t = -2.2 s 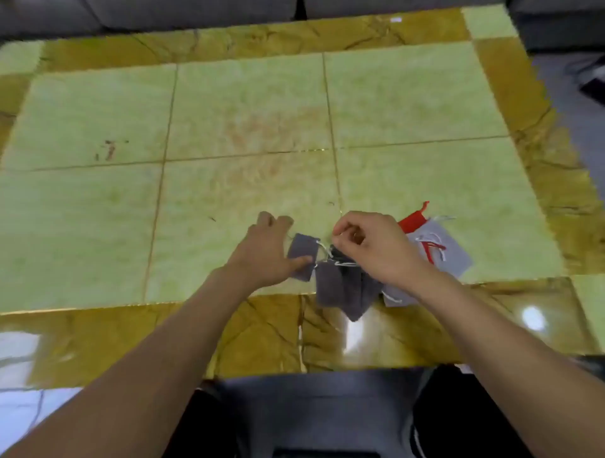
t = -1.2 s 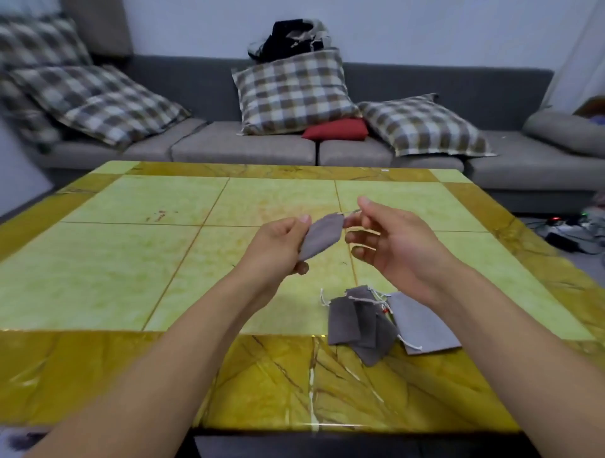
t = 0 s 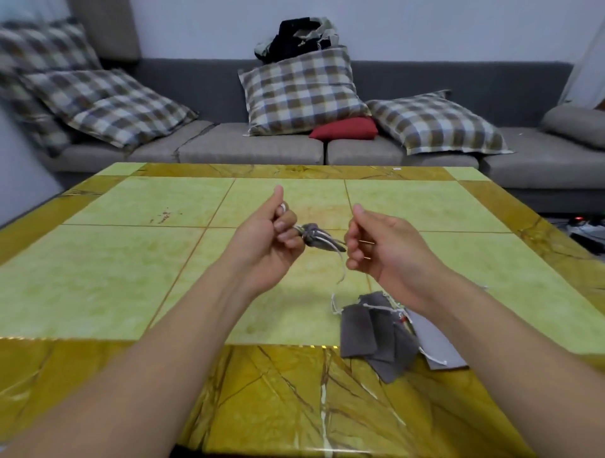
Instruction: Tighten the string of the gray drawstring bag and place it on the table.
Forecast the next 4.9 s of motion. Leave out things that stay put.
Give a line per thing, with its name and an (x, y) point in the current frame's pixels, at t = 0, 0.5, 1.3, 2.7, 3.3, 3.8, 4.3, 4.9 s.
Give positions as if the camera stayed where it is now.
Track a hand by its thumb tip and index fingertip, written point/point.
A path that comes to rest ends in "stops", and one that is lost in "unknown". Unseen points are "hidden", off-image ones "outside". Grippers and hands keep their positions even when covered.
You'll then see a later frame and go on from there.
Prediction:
small gray drawstring bag: (320, 239) (312, 235) (308, 232) (350, 298) (333, 267) (351, 275) (352, 273) (318, 288)
left hand: (284, 189)/(281, 213) (274, 184)/(270, 211) (266, 186)/(268, 209) (341, 241)/(355, 260) (331, 239)/(337, 243) (339, 251)/(337, 242) (336, 243)/(334, 235) (329, 241)/(332, 239)
right hand: (350, 208)/(351, 234) (321, 247)/(323, 235) (340, 223)/(342, 240) (328, 230)/(327, 234) (343, 253)/(341, 237) (335, 262)/(336, 256) (326, 256)/(335, 251) (330, 259)/(328, 259)

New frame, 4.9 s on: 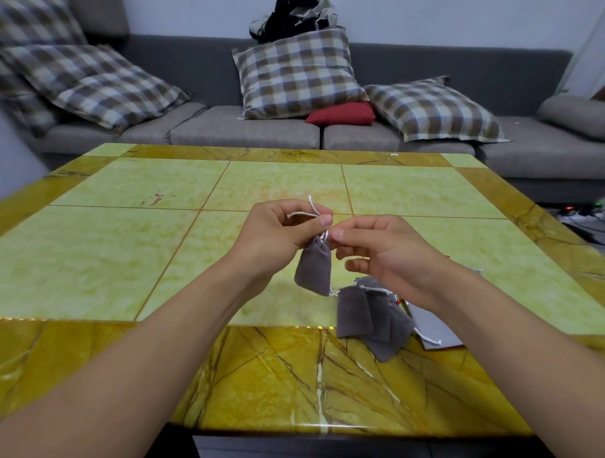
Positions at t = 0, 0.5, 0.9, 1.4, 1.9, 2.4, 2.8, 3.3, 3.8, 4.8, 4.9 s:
small gray drawstring bag: (315, 267) (333, 264) (338, 263) (333, 266) (323, 263) (347, 265) (339, 254) (353, 226) (336, 264) (329, 273) (330, 264)
left hand: (327, 221)/(330, 218) (330, 217)/(328, 215) (334, 213)/(336, 208) (335, 218)/(333, 213) (333, 216)/(332, 214) (335, 227)/(336, 223) (319, 208)/(325, 214) (322, 202)/(330, 214) (323, 210)/(327, 215) (335, 234)/(340, 258) (329, 225)/(342, 243)
right hand: (328, 238)/(325, 239) (332, 228)/(321, 225) (336, 226)/(323, 224) (331, 228)/(329, 231) (331, 230)/(332, 232) (343, 228)/(347, 234) (344, 227)/(334, 223) (380, 185)/(387, 200) (339, 240)/(337, 238) (330, 254)/(349, 267) (336, 251)/(353, 261)

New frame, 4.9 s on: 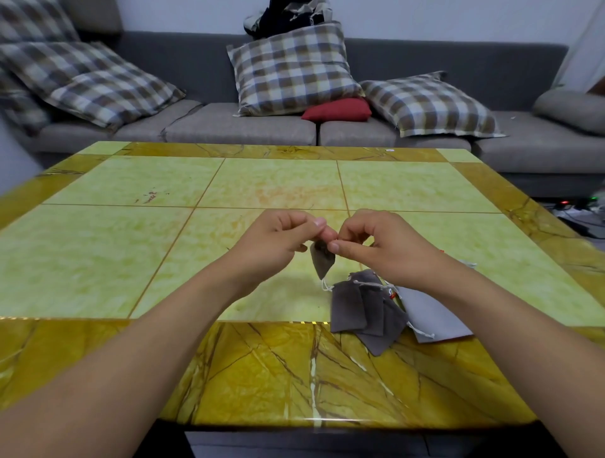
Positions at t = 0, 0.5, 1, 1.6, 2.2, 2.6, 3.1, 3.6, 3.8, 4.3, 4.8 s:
small gray drawstring bag: (322, 259) (334, 276) (323, 278) (315, 273) (348, 282) (334, 257) (332, 255) (328, 262) (327, 263) (330, 257) (358, 268)
left hand: (321, 220)/(334, 238) (326, 239)/(330, 237) (326, 241)/(328, 242) (326, 235)/(317, 217) (334, 242)/(337, 216) (326, 224)/(330, 216) (324, 217)/(326, 220) (324, 224)/(327, 222) (322, 227)/(322, 221) (323, 224)/(328, 212) (334, 235)/(338, 229)
right hand: (329, 246)/(345, 256) (334, 236)/(334, 233) (329, 236)/(327, 238) (335, 238)/(327, 231) (342, 229)/(338, 236) (334, 224)/(332, 226) (335, 226)/(327, 226) (334, 233)/(326, 231) (330, 234)/(324, 238) (333, 216)/(318, 224) (333, 225)/(323, 229)

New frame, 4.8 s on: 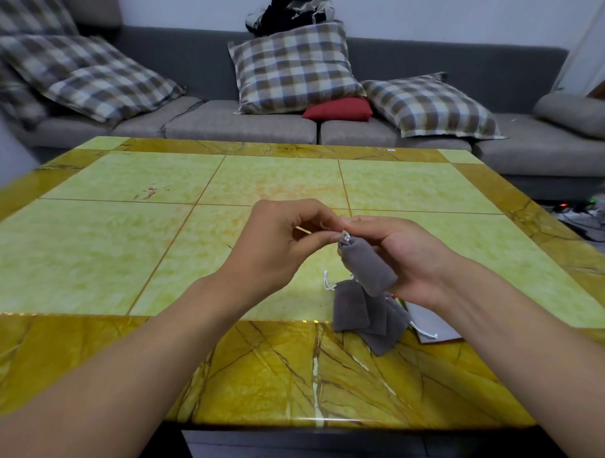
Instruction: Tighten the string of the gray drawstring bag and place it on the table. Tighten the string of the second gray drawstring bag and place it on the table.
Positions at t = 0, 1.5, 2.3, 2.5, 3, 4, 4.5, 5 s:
small gray drawstring bag: (367, 265) (332, 243) (191, 267) stops
small gray drawstring bag: (350, 306) (350, 306) (319, 262) (314, 262) (299, 232) (320, 230) (357, 255) (354, 269)
left hand: (338, 233)/(343, 227) (319, 208)/(318, 198) (325, 217)/(314, 218) (322, 233)/(327, 243) (295, 207)/(287, 247) (303, 171)/(323, 198) (336, 220)/(343, 201) (333, 232)/(346, 231)
right hand: (338, 223)/(327, 227) (346, 212)/(341, 225) (320, 238)/(322, 240) (322, 238)/(316, 229) (344, 220)/(346, 237) (358, 181)/(359, 207) (340, 208)/(341, 163) (328, 221)/(318, 211)

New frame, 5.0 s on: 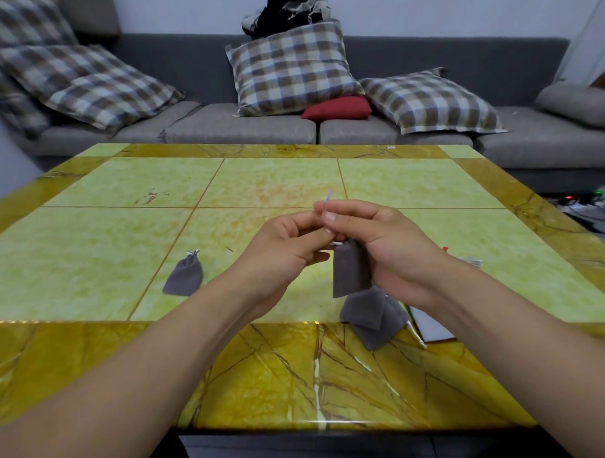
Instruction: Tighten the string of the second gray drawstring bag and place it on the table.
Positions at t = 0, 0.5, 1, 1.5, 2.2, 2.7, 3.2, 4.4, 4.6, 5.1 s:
small gray drawstring bag: (351, 269) (335, 274) (317, 294) (305, 273) (363, 278) (365, 280) (339, 252) (334, 260) (341, 268) (335, 273)
left hand: (331, 232)/(344, 230) (324, 222)/(335, 215) (335, 248)/(337, 238) (309, 226)/(313, 228) (335, 241)/(345, 246) (350, 224)/(356, 245) (323, 221)/(333, 222) (331, 222)/(335, 212) (333, 224)/(336, 217) (338, 235)/(342, 229)
right hand: (324, 220)/(315, 211) (337, 225)/(329, 223) (347, 217)/(340, 215) (321, 253)/(314, 249) (330, 231)/(321, 225) (331, 239)/(326, 219) (335, 231)/(338, 212) (333, 230)/(324, 224) (331, 233)/(321, 231) (336, 241)/(333, 243)

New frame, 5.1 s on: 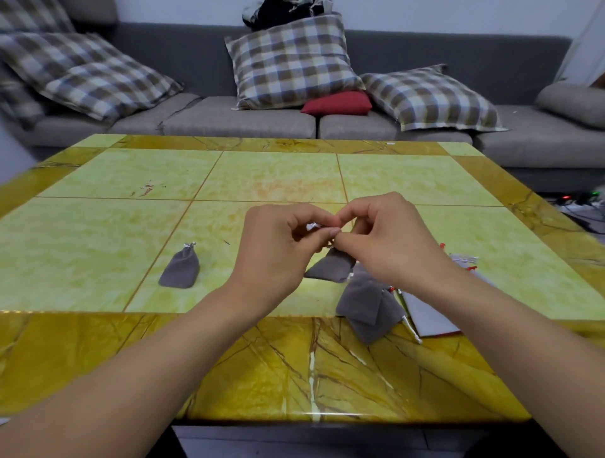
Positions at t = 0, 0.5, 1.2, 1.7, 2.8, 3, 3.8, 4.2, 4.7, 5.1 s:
small gray drawstring bag: (332, 266) (330, 256) (326, 190) (347, 251) (329, 262) (324, 258) (312, 272) (316, 255) (314, 263) (319, 278)
left hand: (335, 229)/(340, 223) (330, 221)/(333, 218) (297, 209)/(303, 208) (327, 219)/(316, 241) (320, 210)/(333, 242) (312, 209)/(335, 226) (323, 230)/(334, 239) (324, 222)/(331, 224) (322, 226)/(330, 222) (334, 245)/(335, 211)
right hand: (334, 234)/(330, 237) (335, 223)/(319, 231) (361, 203)/(364, 214) (351, 191)/(373, 210) (324, 238)/(356, 259) (340, 230)/(340, 245) (330, 230)/(316, 220) (337, 216)/(334, 219) (332, 228)/(319, 227) (325, 235)/(322, 229)

